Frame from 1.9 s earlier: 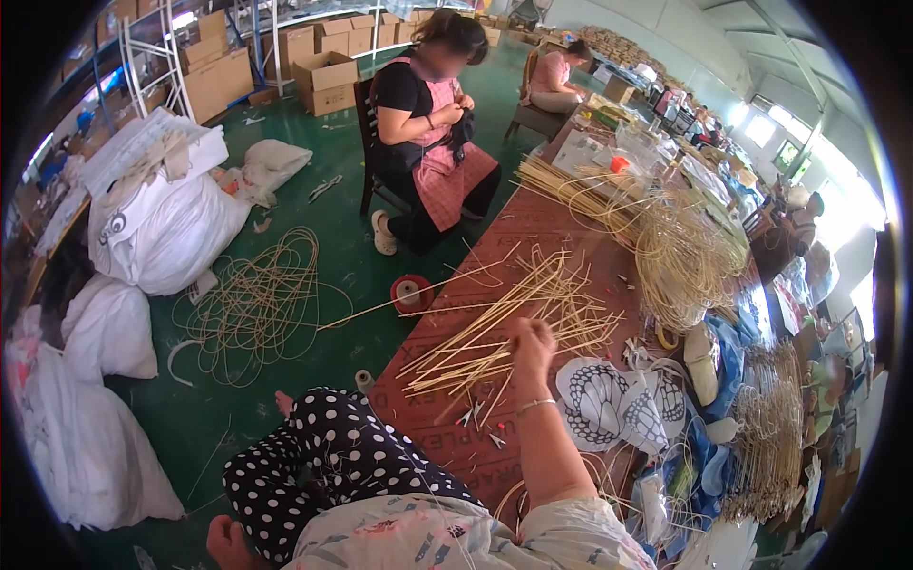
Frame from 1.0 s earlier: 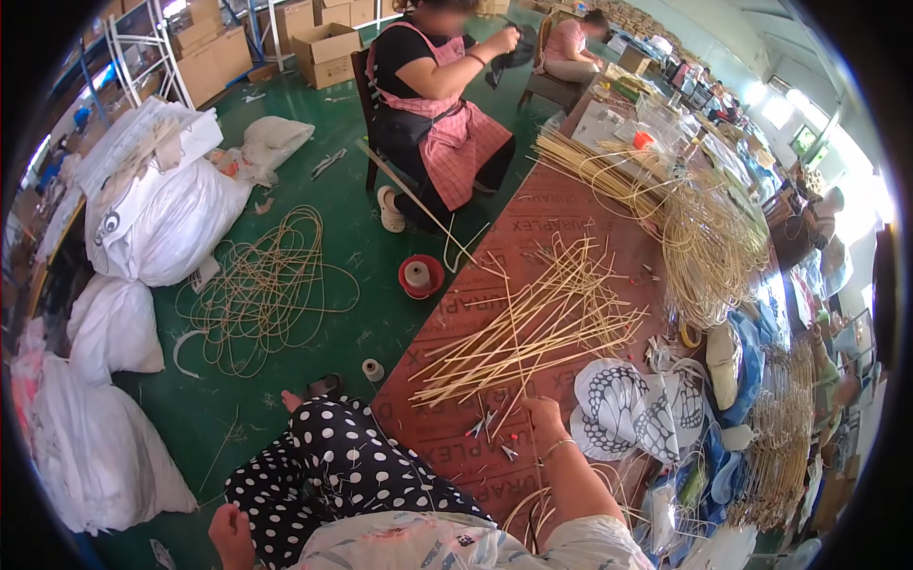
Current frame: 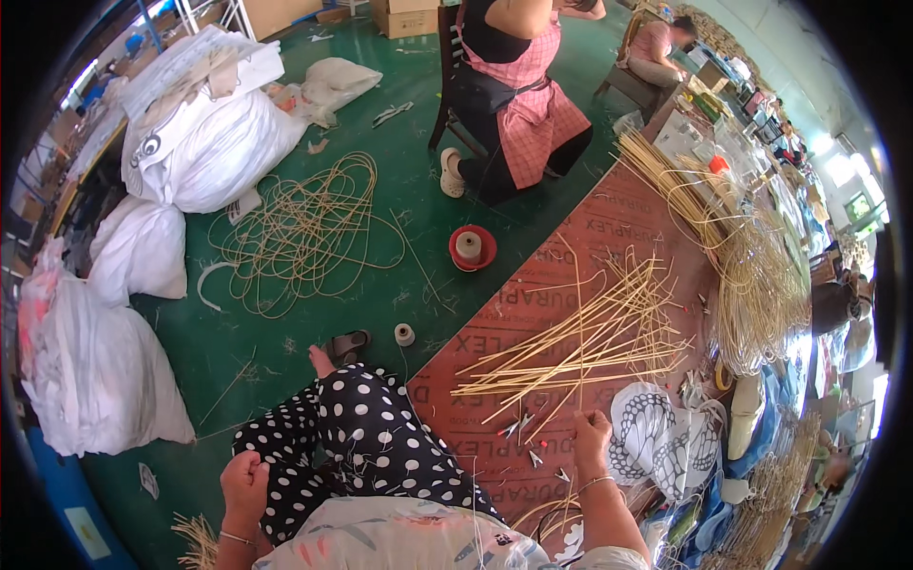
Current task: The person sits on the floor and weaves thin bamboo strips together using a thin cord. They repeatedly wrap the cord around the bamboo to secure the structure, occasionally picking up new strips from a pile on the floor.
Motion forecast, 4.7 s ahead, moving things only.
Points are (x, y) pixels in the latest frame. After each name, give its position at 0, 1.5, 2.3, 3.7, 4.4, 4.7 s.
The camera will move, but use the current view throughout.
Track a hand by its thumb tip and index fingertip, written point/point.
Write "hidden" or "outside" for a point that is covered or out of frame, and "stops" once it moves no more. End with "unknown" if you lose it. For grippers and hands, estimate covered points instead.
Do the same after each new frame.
bent bamboo strip frame: (579, 328) (193, 405) hidden (423, 551) outside outside
small dark thread snips: hidden (437, 495) hidden outside hidden hidden
left hand: (263, 468)/(257, 463) (164, 504)/(160, 488) unknown
right hand: (577, 412)/(579, 421) (400, 479)/(410, 488) outside outside/(363, 553) unknown

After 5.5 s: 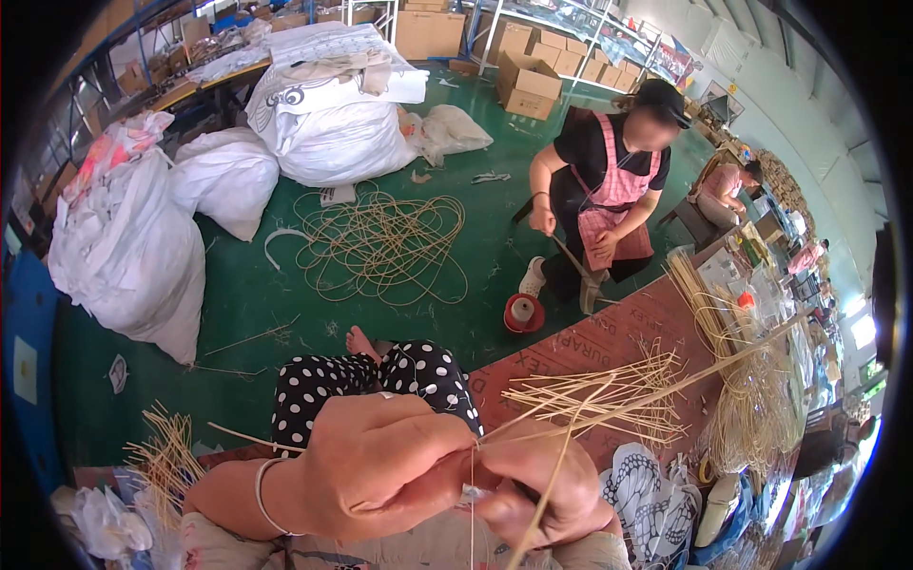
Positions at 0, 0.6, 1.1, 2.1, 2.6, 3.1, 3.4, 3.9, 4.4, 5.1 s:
bent bamboo strip frame: (549, 425) (545, 478) (570, 447) (533, 456) (536, 469) (436, 374) (167, 337) (307, 301) (495, 360) (468, 374)
small dark thread snips: hidden hidden hidden hidden hidden hidden hidden (683, 330) (526, 468) hidden
thin white cord: (472, 513) (470, 528) (481, 525) (465, 526) (472, 532) (415, 500) (372, 481) (307, 444) (544, 555) (437, 471)
left hand: (462, 461)/(466, 443) (472, 495)/(486, 501) (476, 475)/(483, 465) (462, 487)/(469, 476) (461, 494)/(463, 486) (385, 408)/(387, 401) (177, 404)/(180, 391) (279, 348)/(278, 340) (434, 397)/(434, 376) (419, 404)/(420, 392)
right hand: (472, 491)/(473, 466) (498, 483)/(467, 466) (516, 494)/(476, 434) (490, 546)/(486, 511) (475, 482)/(474, 458) outside outside (692, 329)/(672, 325) (581, 422)/(485, 507) (424, 395)/(425, 388)

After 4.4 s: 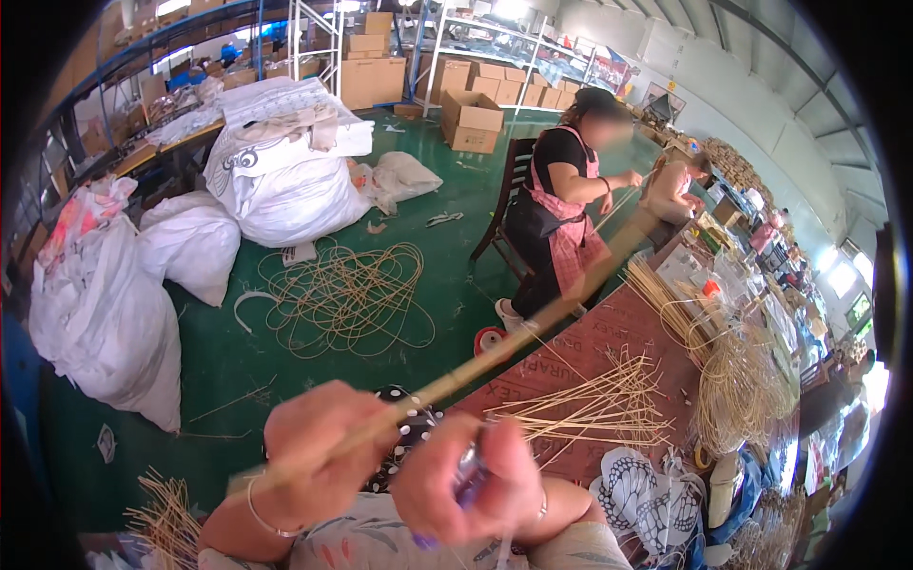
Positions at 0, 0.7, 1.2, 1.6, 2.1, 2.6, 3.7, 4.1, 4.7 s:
bent bamboo strip frame: (435, 392) (419, 408) (411, 477) (442, 487) (413, 395) (446, 538) (426, 404) (427, 387) (438, 372)
small dark thread snips: (468, 477) hidden hidden (460, 516) hidden hidden (434, 443) (422, 425) (522, 380)
thin white cord: (505, 553) (406, 494) (409, 513) (412, 532) (406, 481) hidden (404, 510) (425, 514) hidden
left hand: (389, 429)/(385, 412) (380, 438)/(378, 427) (386, 470)/(385, 454) (394, 494)/(389, 476) (374, 430)/(368, 420) (410, 532)/(400, 521) (397, 477)/(395, 427) (407, 455)/(402, 413) (346, 415)/(348, 374)
right hand: (508, 433)/(442, 515) (387, 431)/(385, 424) (523, 545)/outside (396, 496)/(390, 483) (405, 543)/(416, 533) (416, 542)/(419, 528) (409, 466)/(428, 422) (394, 440)/(422, 404) (474, 391)/(481, 393)

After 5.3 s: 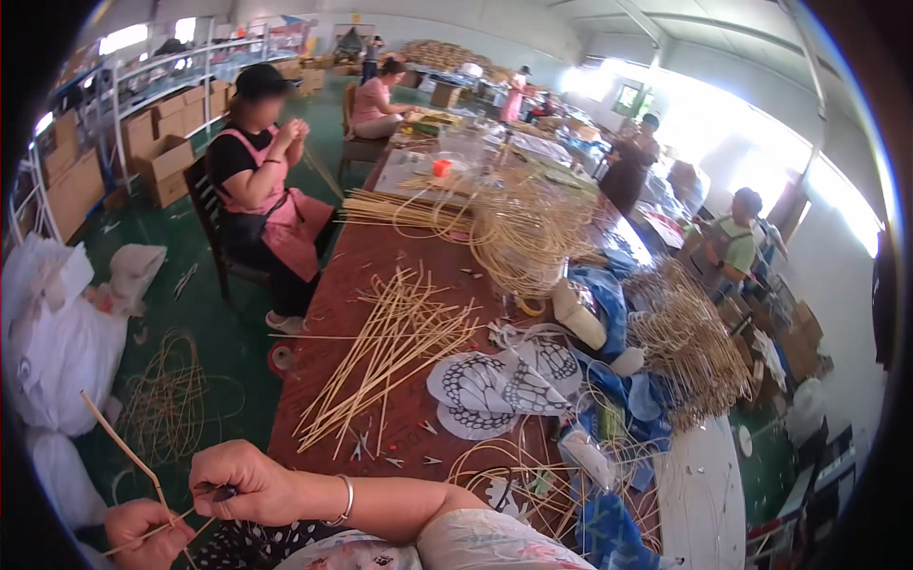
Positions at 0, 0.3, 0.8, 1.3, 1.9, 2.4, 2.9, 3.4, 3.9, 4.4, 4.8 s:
bent bamboo strip frame: (164, 510) (165, 472) (178, 473) (177, 472) (254, 544) outside (240, 534) (205, 531) (208, 548) outside outside
small dark thread snips: (221, 493) (227, 474) (242, 458) (250, 459) hidden hidden hidden hidden outside (228, 543) (209, 519)
left hand: (176, 533)/(173, 530) (170, 503)/(162, 499) (169, 488)/(158, 480) (165, 483)/(151, 475) (255, 557)/(244, 548) outside (228, 555)/(215, 549) (188, 557)/(169, 549) outside outside outside
right hand: (203, 510)/(210, 499) (211, 490)/(217, 475) (221, 471)/(230, 463) (227, 475)/(237, 466) (303, 483)/(293, 489) outside (227, 537)/(229, 532) (230, 563)/(214, 548) outside/(213, 559) outside/(181, 562) (205, 560)/(196, 550)

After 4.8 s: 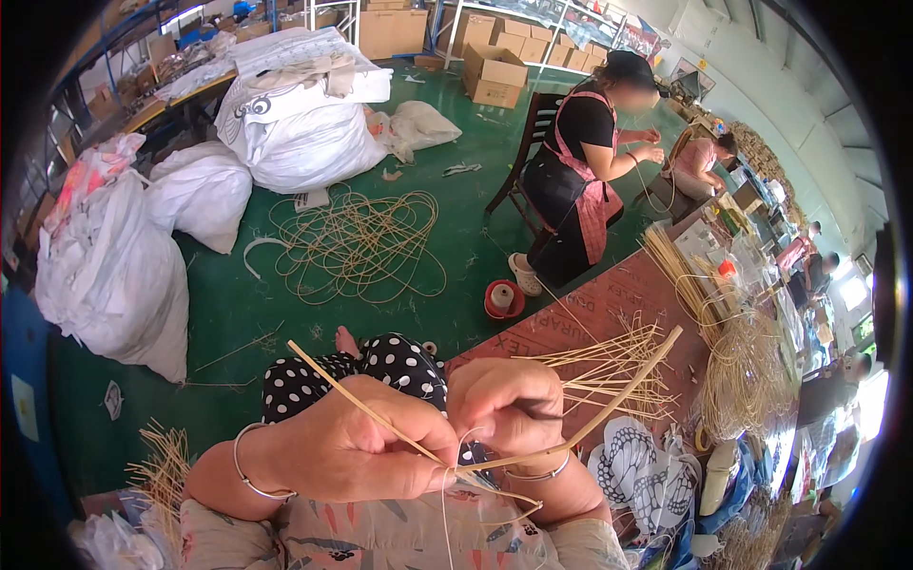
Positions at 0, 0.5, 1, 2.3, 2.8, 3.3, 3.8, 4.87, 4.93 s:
bent bamboo strip frame: (485, 465) (484, 457) (469, 426) (418, 358) (456, 514) (415, 363) (438, 371) (375, 441) (373, 446)
small dark thread snips: (535, 409) (530, 406) (512, 347) (459, 400) hidden hidden hidden (431, 419) (435, 429)
thin white cord: (445, 520) (454, 519) (432, 502) (419, 466) (421, 473) (423, 479) (421, 477) hidden hidden
left hand: (438, 478)/(444, 473) (438, 476)/(444, 468) (425, 443)/(424, 426) (386, 375)/(387, 367) (428, 506)/(422, 492) (386, 385)/(389, 371) (399, 401)/(411, 387) (363, 423)/(361, 414) (356, 434)/(354, 427)
right hand: (467, 433)/(463, 416) (467, 442)/(467, 432) (486, 382)/(478, 376) (410, 402)/(415, 402) outside/(448, 556) (408, 397)/(414, 390) (460, 393)/(465, 359) (423, 429)/(416, 425) (426, 438)/(420, 434)

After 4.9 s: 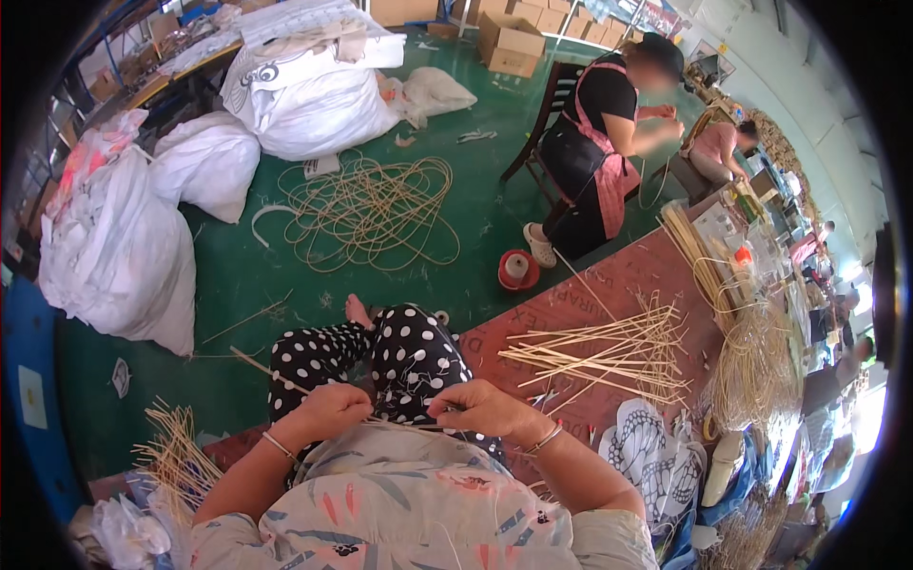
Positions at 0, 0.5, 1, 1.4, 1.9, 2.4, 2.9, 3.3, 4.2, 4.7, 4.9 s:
bent bamboo strip frame: (385, 423) (286, 276) hidden hidden hidden hidden hidden hidden hidden hidden hidden
bent bamboo strip frame: hidden hidden hidden (573, 397) (586, 381) (629, 393) (678, 377) (673, 270) (383, 419) (638, 411) (613, 386)
thin white cord: hidden hidden hidden hidden hidden hidden hidden hidden hidden (564, 495) (541, 499)
left hand: (367, 410)/(365, 403) (252, 357)/(254, 360) (166, 491)/(167, 497) (170, 429)/(163, 430) (218, 379)/(209, 376) (258, 356)/(247, 349) (290, 340)/(288, 327) (590, 340)/(611, 246) outside/(550, 566) (561, 431)/(584, 415) (529, 413)/(553, 396)
right hand: (441, 417)/(434, 412) (506, 345)/(506, 345) (582, 373)/(578, 381) (579, 393)/(580, 405) (587, 377)/(585, 388) (617, 389)/(613, 395) (672, 376)/(670, 384) (516, 345)/(527, 354) outside (562, 406)/(547, 397) (524, 432)/(519, 418)

